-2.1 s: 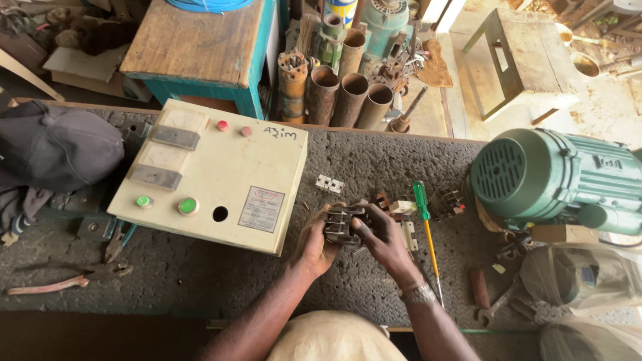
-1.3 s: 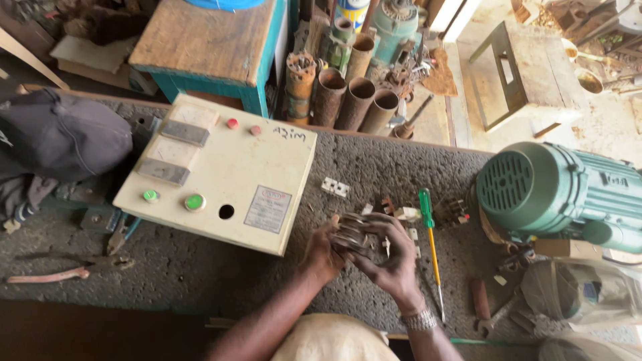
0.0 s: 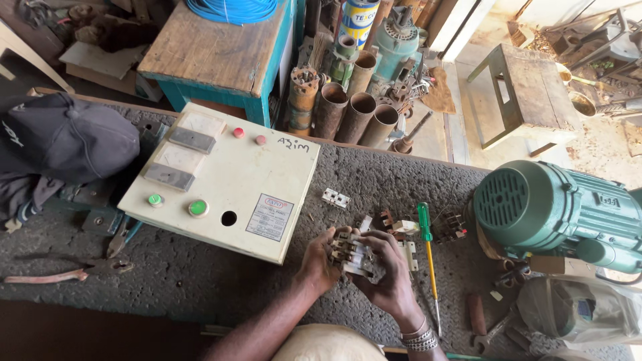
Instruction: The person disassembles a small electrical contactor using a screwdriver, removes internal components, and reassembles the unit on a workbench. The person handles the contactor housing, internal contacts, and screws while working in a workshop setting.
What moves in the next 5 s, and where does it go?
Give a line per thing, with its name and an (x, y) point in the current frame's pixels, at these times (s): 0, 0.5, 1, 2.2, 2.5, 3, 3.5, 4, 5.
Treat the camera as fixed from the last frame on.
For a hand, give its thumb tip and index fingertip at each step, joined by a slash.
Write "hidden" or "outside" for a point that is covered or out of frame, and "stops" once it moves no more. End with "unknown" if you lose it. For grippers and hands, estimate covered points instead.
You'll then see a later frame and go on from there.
dark contactor housing: (353, 254) (357, 252) (374, 245) (376, 237) (374, 243) (377, 246) stops
left hand: (332, 228)/(348, 230) (329, 225)/(341, 230) (354, 230)/(357, 229) (343, 226)/(350, 225) (347, 238)/(352, 236) (354, 249)/(353, 244) (354, 258)/(353, 246) (352, 255)/(353, 249) (354, 251)/(351, 249)
right hand: (348, 273)/(358, 237) (351, 274)/(368, 239) (369, 268)/(391, 235) (381, 258)/(386, 230) (374, 258)/(386, 228) (371, 269)/(390, 234) (375, 274)/(391, 236) (376, 276)/(390, 238) (381, 271)/(389, 231)

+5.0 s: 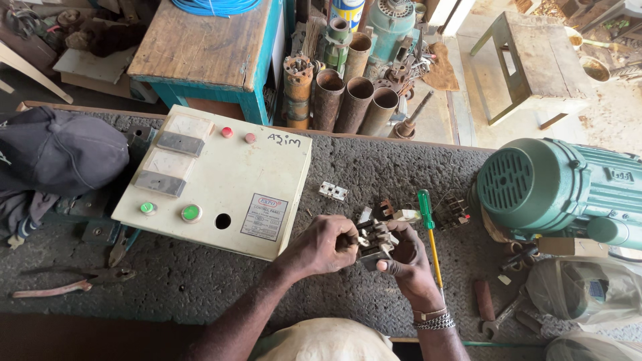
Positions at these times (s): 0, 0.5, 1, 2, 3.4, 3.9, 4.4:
dark contactor housing: (375, 244) (381, 239) (381, 235) (385, 230) (395, 241) (401, 239) (385, 239)
small metal contact strip: (363, 242) (368, 236) (367, 232) (363, 228) hidden (346, 221) hidden
left hand: (351, 248)/(347, 246) (365, 243)/(362, 236) (357, 233)/(356, 230) (355, 229)/(351, 226) (379, 234)/(369, 237) (340, 217)/(333, 223) (379, 272)/(371, 216)
right hand: (377, 267)/(385, 225) (385, 263)/(391, 224) (382, 260)/(396, 219) (380, 259)/(397, 216) (383, 263)/(405, 233) (398, 263)/(420, 229) (381, 262)/(408, 229)

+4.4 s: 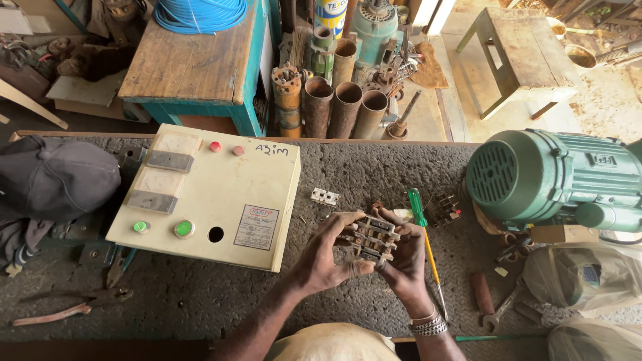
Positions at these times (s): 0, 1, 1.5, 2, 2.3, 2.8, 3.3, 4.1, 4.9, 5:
dark contactor housing: (373, 239) (370, 239) (349, 234) (342, 238) (341, 241) (346, 246) stops
green-handled screwdriver: (425, 236) (425, 236) (425, 236) (425, 236) (413, 226) (397, 233) (336, 238) (319, 232) (287, 251) (308, 242)
left hand: (368, 272)/(358, 217) (370, 268)/(359, 216) (348, 253)/(338, 209) (338, 245)/(338, 216) (329, 234)/(335, 218) (352, 241)/(360, 231) (360, 241)/(367, 233) (360, 247)/(367, 238) (373, 255)/(362, 235) (369, 259)/(376, 235)
right hand: (371, 262)/(396, 228) (359, 257)/(386, 228) (356, 259)/(368, 227) (362, 260)/(365, 247) (409, 237)/(427, 220) (416, 233)/(430, 210) (372, 224)/(396, 208) (368, 237)/(378, 212) (349, 246)/(356, 227) (357, 239)/(361, 219)

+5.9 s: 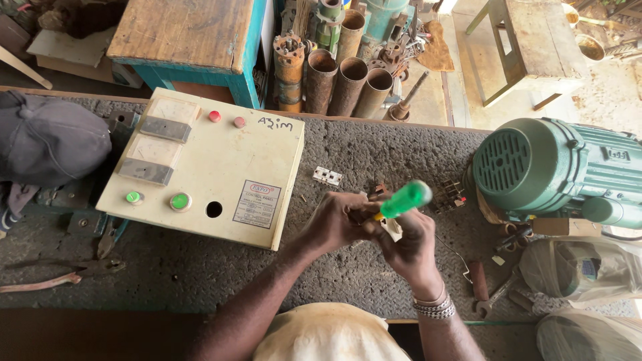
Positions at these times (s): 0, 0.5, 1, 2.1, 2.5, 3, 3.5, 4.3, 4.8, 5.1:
green-handled screwdriver: (378, 216) (387, 214) (398, 217) (440, 216) (385, 212) (381, 215) (367, 221) (368, 215) (367, 222) (366, 224)
left hand: (382, 231)/(383, 210) (355, 225)/(362, 218) (358, 228)/(360, 224) (372, 222)/(386, 210) (357, 231)/(364, 221) (357, 230)/(365, 223) (359, 233)/(363, 228) (367, 233)/(367, 216) (363, 239)/(372, 223) (370, 246)/(360, 220)
right hand: (367, 224)/(374, 204) (375, 215)/(378, 206) (387, 217)/(390, 207) (420, 218)/(427, 204) (371, 217)/(377, 205) (366, 219)/(375, 211) (361, 226)/(360, 217) (364, 228)/(357, 205) (364, 232)/(363, 214) (361, 231)/(361, 216)

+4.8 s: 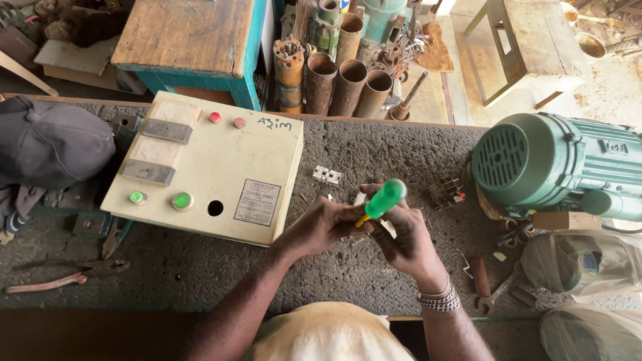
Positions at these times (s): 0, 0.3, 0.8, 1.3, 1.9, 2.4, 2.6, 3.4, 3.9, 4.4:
green-handled screwdriver: (365, 218) (365, 220) (410, 214) (432, 221) (385, 204) (367, 191) (364, 189) (347, 202) (386, 183) (403, 189)
left hand: (362, 235)/(372, 220) (370, 243)/(360, 218) (345, 241)/(338, 229) (355, 226)/(351, 224) (361, 222)/(370, 215) (351, 207)/(358, 198) (350, 206)/(357, 197) (353, 206)/(344, 201) (333, 211)/(332, 207) (324, 204)/(326, 211)
right hand: (362, 228)/(361, 210) (360, 227)/(360, 212) (400, 218)/(401, 206) (414, 225)/(419, 210) (379, 207)/(378, 195) (365, 197)/(361, 185) (359, 195)/(360, 183) (341, 210)/(338, 190) (373, 187)/(377, 170) (388, 194)/(390, 177)

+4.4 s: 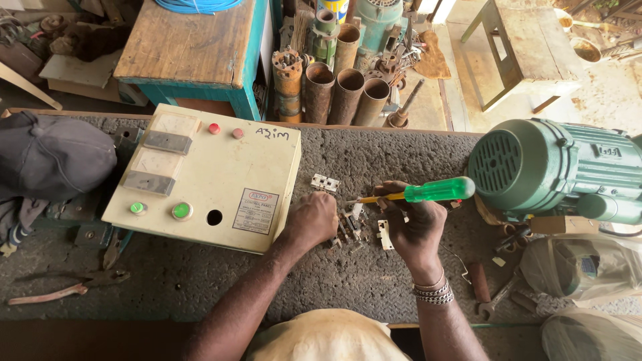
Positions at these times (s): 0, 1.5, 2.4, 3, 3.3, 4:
green-handled screwdriver: (396, 196) (363, 198) (391, 188) (405, 197) (400, 206) (398, 208)
left hand: (322, 210)/(324, 217) (356, 216)/(366, 195) (351, 213)/(341, 209) (331, 212)/(329, 213) (342, 207)/(333, 211) (334, 212)/(340, 212)
right hand: (383, 200)/(384, 184) (357, 206)/(352, 186) (372, 188)/(375, 172) (401, 208)/(404, 194) (399, 217)/(402, 209) (337, 254)/(344, 199)

